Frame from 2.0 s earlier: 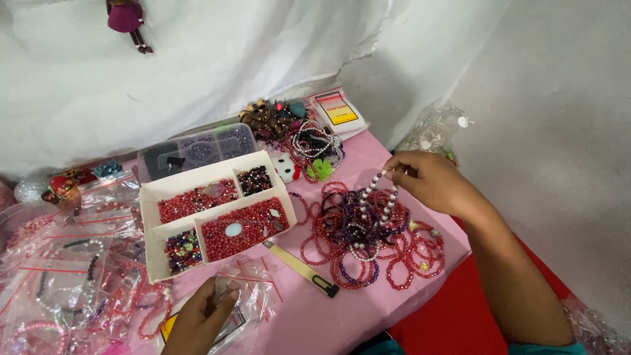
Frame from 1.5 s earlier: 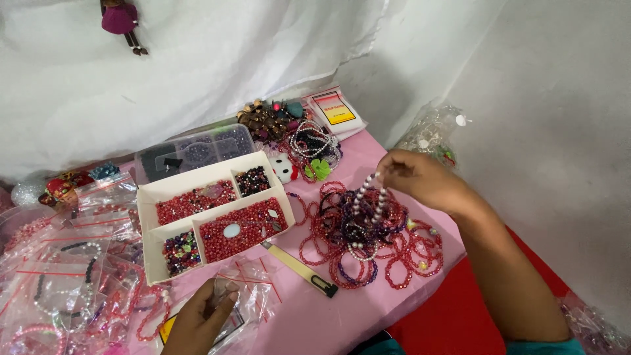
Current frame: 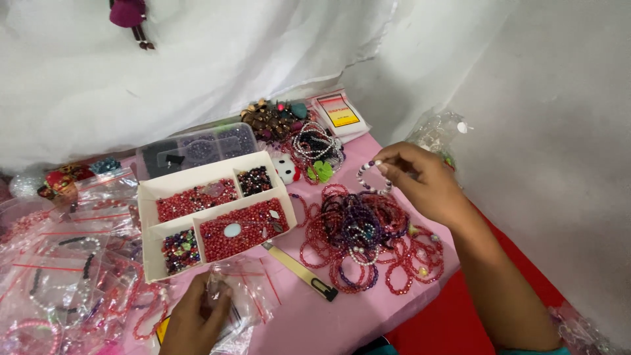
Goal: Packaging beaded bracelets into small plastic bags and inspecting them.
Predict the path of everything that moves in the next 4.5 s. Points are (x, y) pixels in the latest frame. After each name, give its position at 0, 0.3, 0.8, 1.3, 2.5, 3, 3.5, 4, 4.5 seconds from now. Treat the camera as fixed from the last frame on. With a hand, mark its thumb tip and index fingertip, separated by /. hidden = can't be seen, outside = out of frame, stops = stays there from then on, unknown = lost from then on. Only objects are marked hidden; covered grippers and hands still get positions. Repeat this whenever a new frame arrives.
white and purple beaded bracelet: (375, 177) (299, 233) (219, 269) (209, 280) (162, 295) (181, 298) (208, 309) (231, 285) (233, 281)
small clear zip bag: (243, 286) (241, 290) (242, 308) stops
left hand: (228, 292)/(222, 277) (227, 290)/(199, 263) (222, 298)/(208, 265) (191, 293)/(207, 289) (150, 297)/(168, 291) (163, 300)/(184, 294) (189, 299)/(213, 289) (192, 292)/(209, 285) (185, 291)/(197, 274)
right hand: (382, 166)/(374, 161) (319, 198)/(307, 199) (229, 250)/(221, 254) (232, 263)/(221, 264) (198, 145)/(194, 138) (215, 218)/(198, 202) (232, 298)/(231, 297) (256, 247)/(254, 254) (257, 243)/(254, 248)

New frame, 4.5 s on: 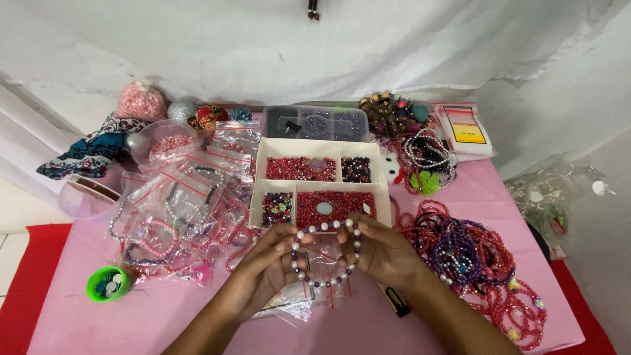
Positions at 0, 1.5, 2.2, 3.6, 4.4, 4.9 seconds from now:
white and purple beaded bracelet: (325, 253) (321, 259) (296, 251) (302, 250) (362, 228) (358, 237)
left hand: (284, 245)/(295, 234) (297, 253)/(307, 243) (275, 235)/(280, 222) (283, 243)/(286, 227) (310, 280)/(315, 261) (298, 265)/(288, 247)
right hand: (357, 227)/(353, 231) (354, 239)/(339, 233) (500, 348)/(489, 328) (457, 264)/(446, 256) (381, 211)/(364, 220) (361, 213)/(336, 224)

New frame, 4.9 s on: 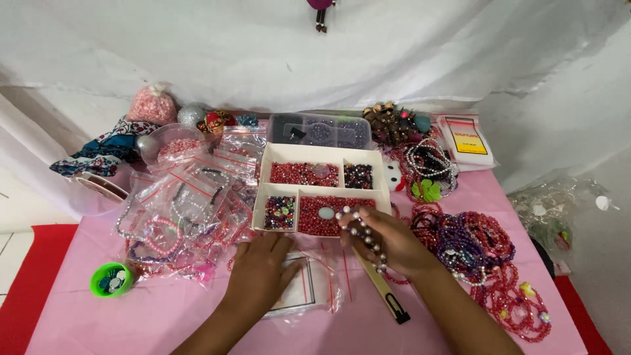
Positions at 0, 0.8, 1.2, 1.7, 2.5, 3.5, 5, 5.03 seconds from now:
white and purple beaded bracelet: (361, 237) (346, 256) (328, 263) (324, 259) (321, 243) (319, 265) (323, 240) (323, 240)
small clear zip bag: (315, 276) (311, 279) (299, 290) (299, 294) (300, 274) (302, 290) (303, 279) (303, 279)
left hand: (302, 264)/(292, 246) (310, 265)/(300, 265) (312, 264)/(305, 266) (317, 266)/(318, 257) (299, 244)/(302, 245) (305, 247)/(319, 243) (298, 244)/(310, 237) (298, 244)/(311, 241)
right hand: (364, 214)/(339, 224) (338, 244)/(333, 250) (326, 260)/(315, 257) (319, 267)/(324, 261) (332, 244)/(324, 231) (321, 256)/(311, 249) (350, 223)/(347, 213) (351, 222)/(347, 213)

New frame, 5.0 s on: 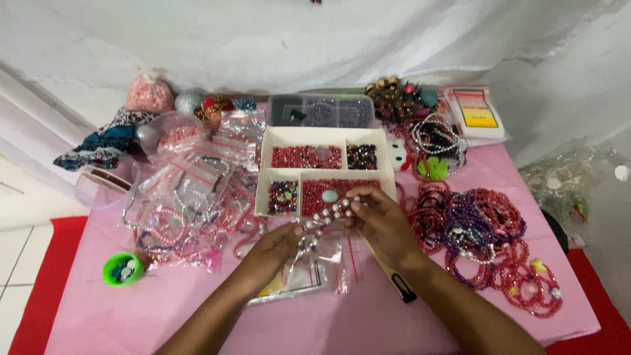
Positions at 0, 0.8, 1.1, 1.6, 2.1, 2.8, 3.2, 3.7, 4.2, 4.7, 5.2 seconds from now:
white and purple beaded bracelet: (325, 225) (313, 245) (305, 271) (303, 269) (313, 270) (316, 282) (317, 288) (316, 281) (308, 264) (306, 257) (313, 233)
small clear zip bag: (308, 263) (307, 259) (305, 267) (303, 263) (313, 265) (316, 277) (317, 283) (316, 276) (309, 259) (307, 253) (316, 229)
left hand: (300, 229)/(314, 225) (301, 230)/(320, 231) (299, 230)/(320, 226) (297, 225)/(316, 221) (305, 233)/(311, 231) (316, 245)/(312, 247) (319, 251)/(313, 252) (314, 244)/(306, 247) (294, 227)/(288, 232) (288, 222)/(284, 226) (302, 233)/(290, 245)
right hand: (353, 205)/(349, 196) (338, 216)/(337, 212) (327, 234)/(313, 222) (320, 245)/(309, 240) (330, 234)/(329, 231) (320, 249)/(319, 248) (317, 251)/(322, 252) (321, 248)/(320, 246) (331, 233)/(331, 236) (337, 226)/(338, 231) (355, 210)/(352, 205)

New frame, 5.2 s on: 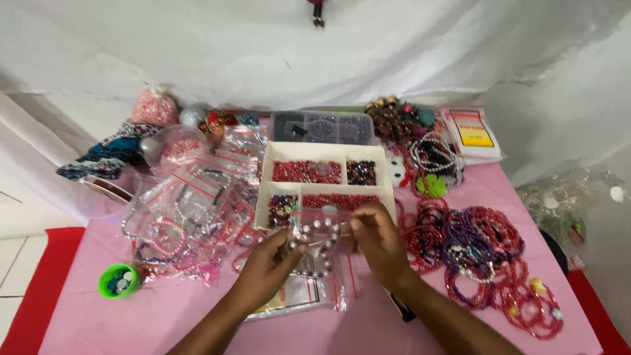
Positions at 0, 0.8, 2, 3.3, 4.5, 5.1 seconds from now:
white and purple beaded bracelet: (314, 248) hidden (187, 197) stops
small clear zip bag: (317, 244) hidden (188, 195) stops
small clear zip bag: hidden hidden (328, 278) (340, 277) (332, 270) (329, 259)
left hand: (303, 248)/(291, 260) (207, 196)/(183, 167) (320, 309)/(329, 251) (327, 287)/(325, 288) (324, 282)/(315, 290) (335, 301)/(321, 293)
right hand: (356, 226)/(353, 220) (356, 223)/(347, 229) (351, 263)/(342, 247) (347, 284)/(346, 282) (334, 279)/(349, 283) (345, 276)/(356, 288)

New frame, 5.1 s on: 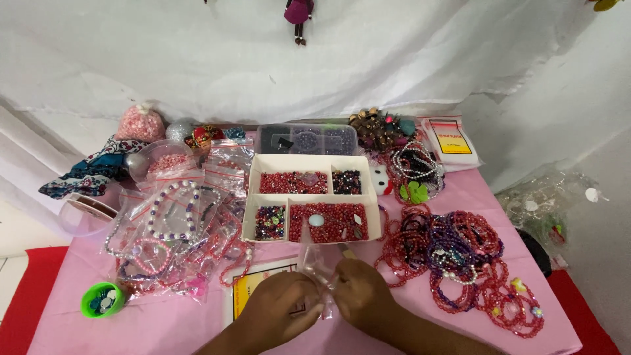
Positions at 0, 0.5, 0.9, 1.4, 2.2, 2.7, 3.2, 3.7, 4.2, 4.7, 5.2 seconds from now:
bunch of purple and pearl bracelets: (453, 250) (453, 250) (453, 250) (453, 250) (453, 250) (449, 244) (474, 221) (460, 242) (453, 243) (465, 240) (465, 240)
thin purple beaded bracelet: hidden hidden hidden hidden hidden hidden hidden hidden hidden (491, 220) (498, 210)
left hand: (324, 307)/(310, 300) (299, 281)/(292, 228) (288, 261)/(281, 232) (291, 265)/(284, 238) (308, 285)/(307, 284) (303, 284)/(302, 278) (305, 282)/(304, 278) (305, 284)/(303, 280) (307, 285)/(306, 280) (302, 282)/(306, 257) (299, 278)/(302, 248)
right hand: (334, 283)/(344, 294) (346, 269)/(333, 264) (344, 264)/(331, 242) (332, 285)/(331, 240) (368, 246)/(358, 246) (436, 265)/(447, 217) (476, 224)/(478, 206) (473, 226)/(468, 230) (467, 236)/(466, 237) (501, 209)/(500, 212) (518, 197)/(520, 197)

